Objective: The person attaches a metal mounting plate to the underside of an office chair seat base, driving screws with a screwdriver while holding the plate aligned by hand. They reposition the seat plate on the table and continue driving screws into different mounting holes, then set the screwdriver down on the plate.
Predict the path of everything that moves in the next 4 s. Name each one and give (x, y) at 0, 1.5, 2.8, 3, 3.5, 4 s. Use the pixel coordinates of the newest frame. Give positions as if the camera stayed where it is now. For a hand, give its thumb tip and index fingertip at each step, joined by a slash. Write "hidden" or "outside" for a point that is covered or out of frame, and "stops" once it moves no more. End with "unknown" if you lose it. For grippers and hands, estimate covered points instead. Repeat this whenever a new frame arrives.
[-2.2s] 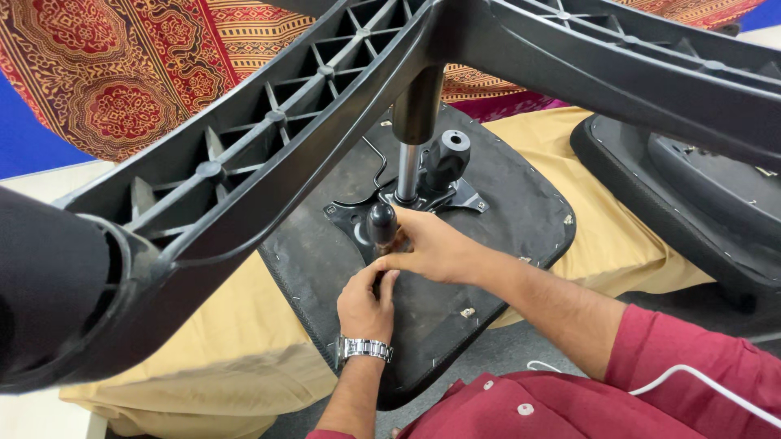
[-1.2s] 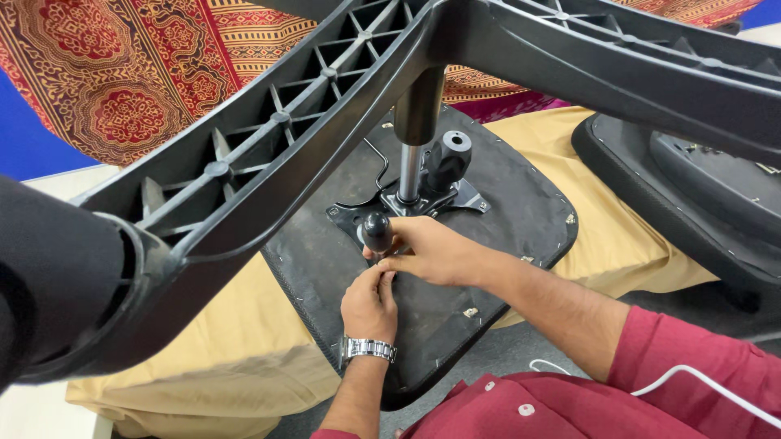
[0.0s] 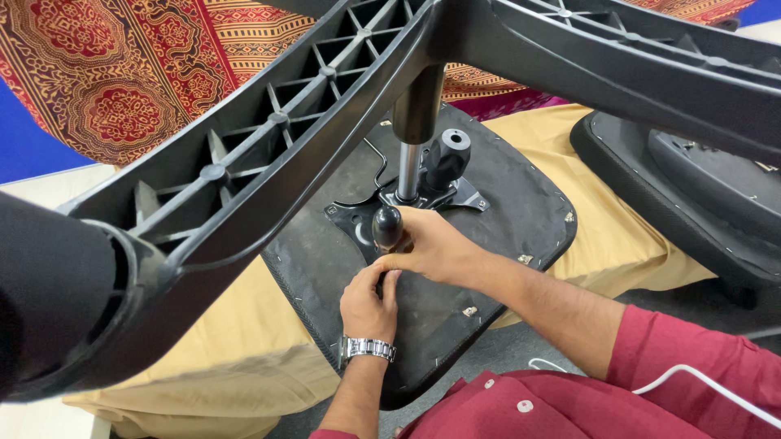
black-handled screwdriver: (387, 235) (389, 222) (378, 235) (385, 228) (471, 238) (509, 271)
left hand: (393, 272)/(388, 266) (382, 266)/(381, 256) (381, 267)/(378, 263) (382, 269)/(380, 269) (382, 299)/(375, 269) (388, 348)/(370, 319)
right hand: (377, 267)/(378, 243) (386, 254)/(378, 238) (376, 267)/(367, 241) (374, 262)/(376, 243) (455, 236)/(460, 237) (492, 269)/(498, 275)

